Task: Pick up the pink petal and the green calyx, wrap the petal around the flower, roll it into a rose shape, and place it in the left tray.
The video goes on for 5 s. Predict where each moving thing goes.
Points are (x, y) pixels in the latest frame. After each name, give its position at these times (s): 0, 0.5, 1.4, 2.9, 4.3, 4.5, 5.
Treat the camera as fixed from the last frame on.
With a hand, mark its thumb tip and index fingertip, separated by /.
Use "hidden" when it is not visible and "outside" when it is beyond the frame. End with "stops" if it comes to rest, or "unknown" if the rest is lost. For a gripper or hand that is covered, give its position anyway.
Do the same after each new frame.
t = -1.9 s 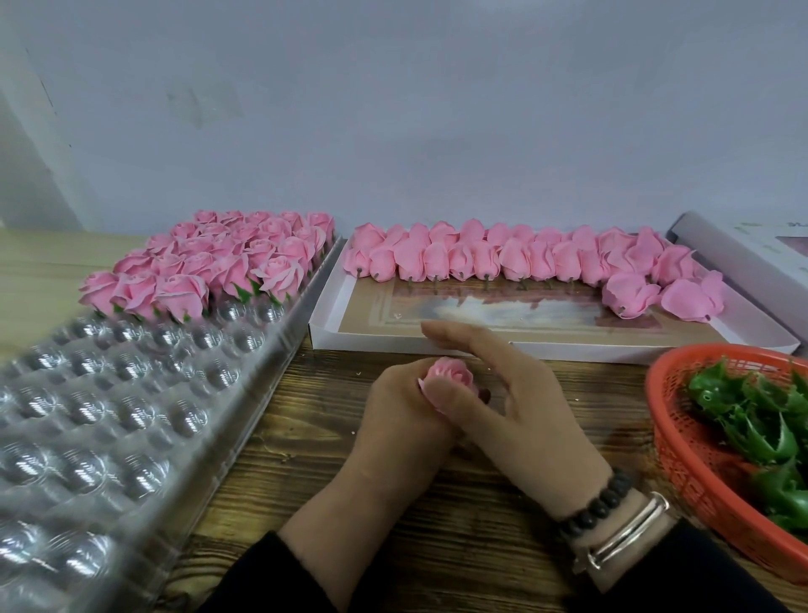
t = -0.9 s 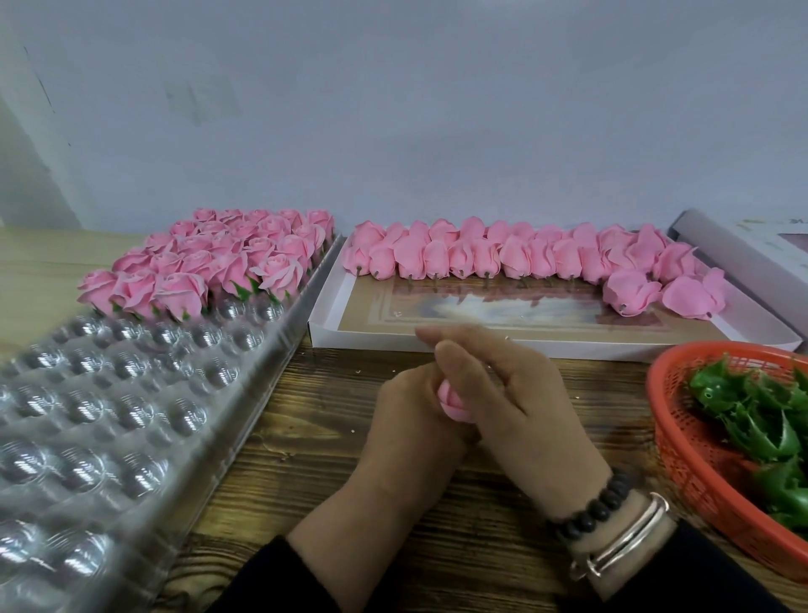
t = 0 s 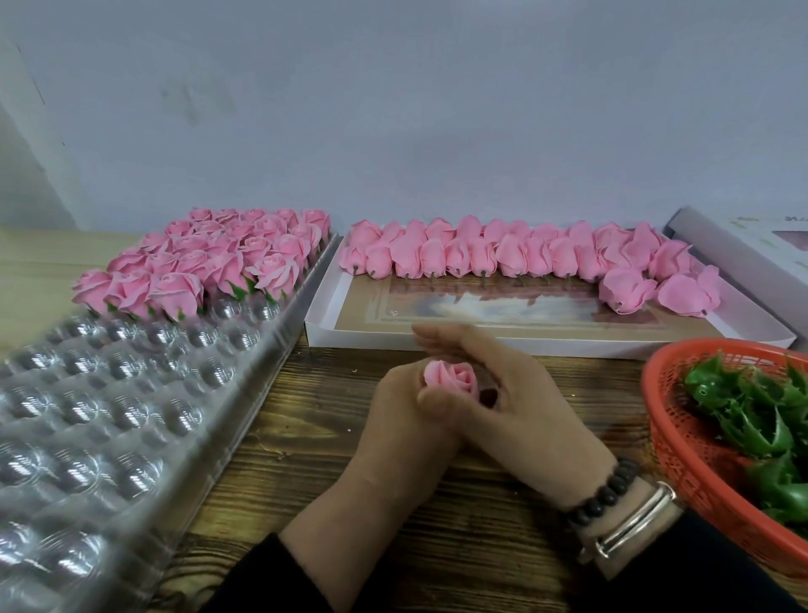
pink foam rose with green calyx: (451, 379) (464, 383) hidden (468, 389) (382, 357) (392, 360) (404, 366)
left hand: (497, 392)/(511, 395) (492, 394)/(513, 386) (494, 419)/(515, 420) (505, 401)/(517, 401) (447, 353)/(446, 324) (457, 352)/(461, 332) (472, 358)/(462, 329)
right hand: (404, 396)/(403, 327) (422, 376)/(392, 358) (409, 385)/(376, 369) (418, 376)/(396, 327) (411, 403)/(404, 357) (419, 403)/(407, 359) (419, 405)/(409, 368)

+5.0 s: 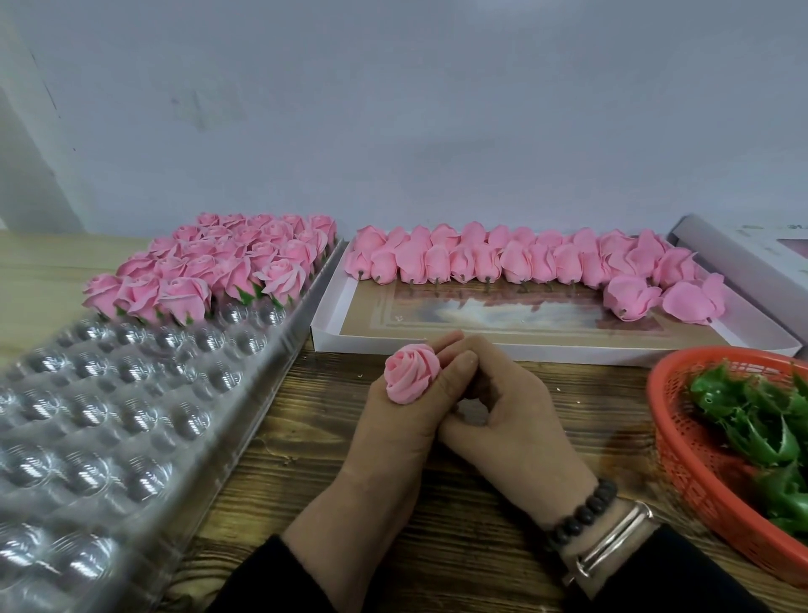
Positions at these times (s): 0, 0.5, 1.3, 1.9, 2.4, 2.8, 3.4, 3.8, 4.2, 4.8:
pink foam rose with green calyx: (412, 373) (429, 364) (412, 366) (225, 286) (241, 290) (242, 299) (234, 299) stops
left hand: (479, 365)/(468, 336) (486, 386)/(464, 356) (447, 388)/(435, 362) (234, 300)/(225, 282) (243, 288)/(227, 291) (239, 302)/(241, 306) (274, 286)/(238, 264) (452, 370)/(445, 414) (464, 382)/(447, 425) (470, 384)/(446, 426)
right hand: (425, 411)/(416, 374) (430, 405)/(442, 373) (419, 408)/(421, 371) (432, 394)/(431, 369) (431, 394)/(428, 373) (431, 395)/(425, 372) (431, 396)/(425, 374) (454, 386)/(445, 369) (451, 328)/(446, 325) (632, 296)/(605, 278)

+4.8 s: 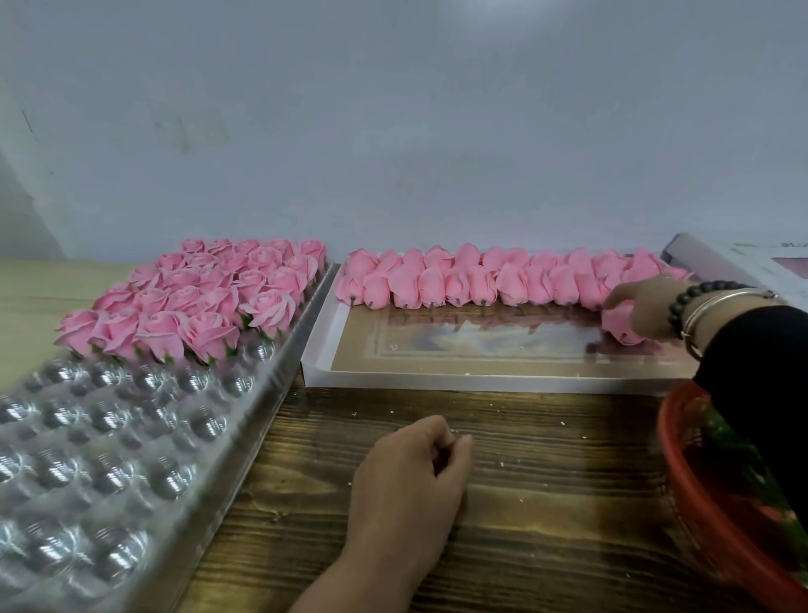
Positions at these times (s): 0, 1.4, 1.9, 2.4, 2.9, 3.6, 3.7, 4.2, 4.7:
pink foam rosebud with loose petals: (624, 322) (424, 411) (425, 410) (435, 421) (390, 400) (392, 419) (392, 419) (395, 420) (396, 426)
left hand: (472, 426)/(448, 474) (475, 414)/(499, 392) (471, 431)/(483, 391) (477, 456)/(482, 392) (457, 406)/(444, 390) (432, 397)/(435, 409) (431, 396)/(429, 403) (438, 393)/(450, 386) (436, 391)/(462, 397)
right hand: (632, 320)/(603, 301) (471, 453)/(407, 410) (460, 432)/(430, 365) (451, 409)/(449, 412) (420, 453)/(437, 433) (410, 454)/(408, 462) (409, 456)/(410, 464) (397, 459)/(424, 413) (386, 457)/(406, 430)

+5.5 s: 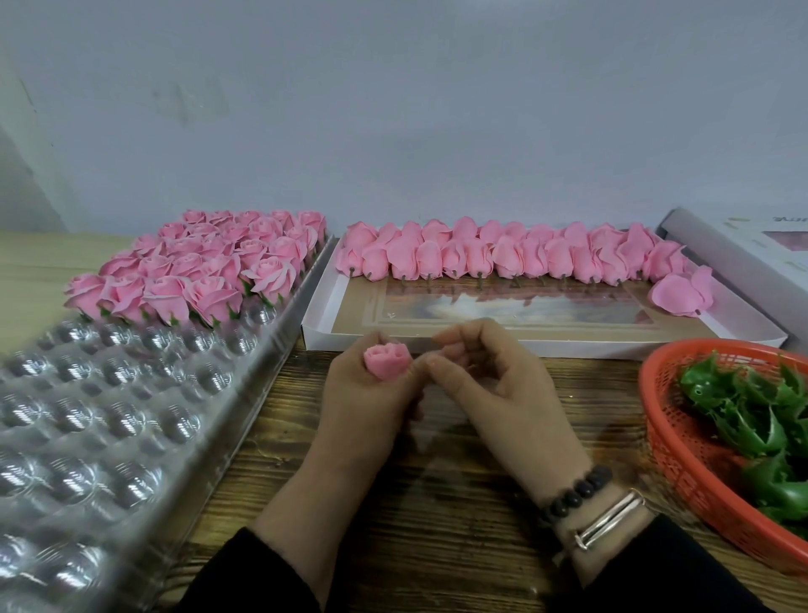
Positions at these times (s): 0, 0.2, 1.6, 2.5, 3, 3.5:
pink foam rosebud with loose petals: (388, 361) (420, 376) (386, 364) (392, 367) (420, 379) (433, 385)
left hand: (448, 365)/(424, 363) (456, 392)/(430, 301) (430, 342)/(454, 333) (438, 330)/(446, 367) (458, 404)/(423, 307) (479, 426)/(431, 297)
right hand: (424, 363)/(430, 346) (403, 398)/(395, 342) (388, 408)/(397, 367) (393, 407)/(390, 401) (411, 412)/(392, 359) (425, 389)/(431, 380)

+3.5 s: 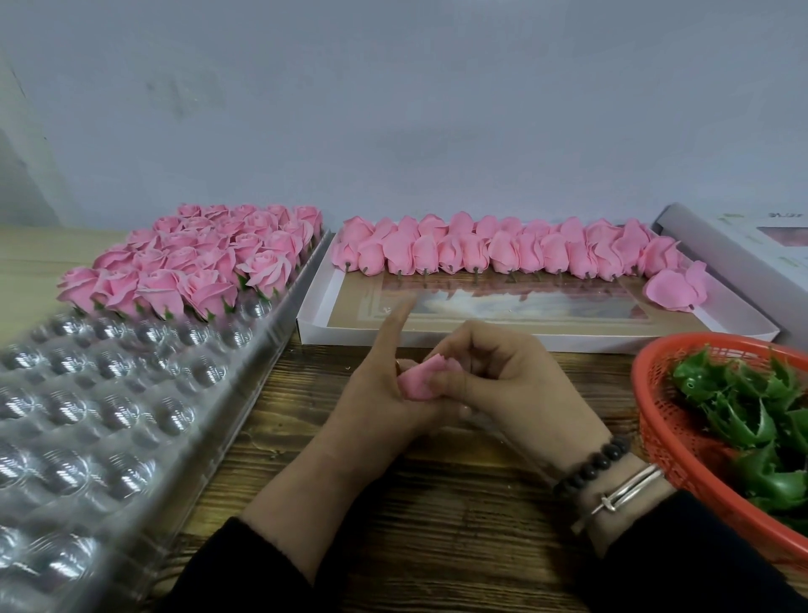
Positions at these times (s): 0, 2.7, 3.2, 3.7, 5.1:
pink foam rosebud with loose petals: (427, 378) (428, 380) (427, 382) (443, 362) (449, 366)
green plastic calyx: hidden hidden hidden (414, 304) (413, 363)
right hand: (419, 381)/(425, 373) (425, 375)/(425, 362) (426, 376)/(423, 362) (438, 358)/(441, 351) (455, 374)/(462, 366)

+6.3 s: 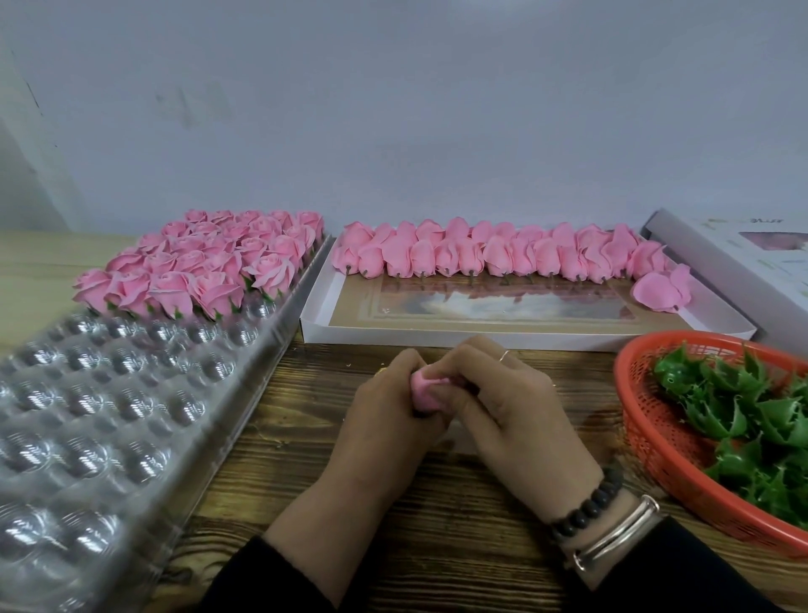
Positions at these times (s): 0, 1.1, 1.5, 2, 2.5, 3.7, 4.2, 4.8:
pink foam rosebud with loose petals: (429, 391) (390, 361) (386, 363) (395, 363) (424, 377) (434, 393) (439, 390) (446, 386)
left hand: (451, 400)/(441, 394) (417, 327)/(466, 342) (429, 341)/(455, 349) (443, 350)/(468, 357) (457, 392)/(454, 357) (458, 409)/(469, 414) (473, 398)/(490, 383) (481, 387)/(482, 405)
right hand: (428, 383)/(419, 386) (400, 404)/(413, 378) (397, 411)/(414, 377) (402, 408)/(411, 401) (413, 400)/(405, 347) (411, 396)/(401, 383) (428, 356)/(394, 365) (405, 419)/(402, 349)

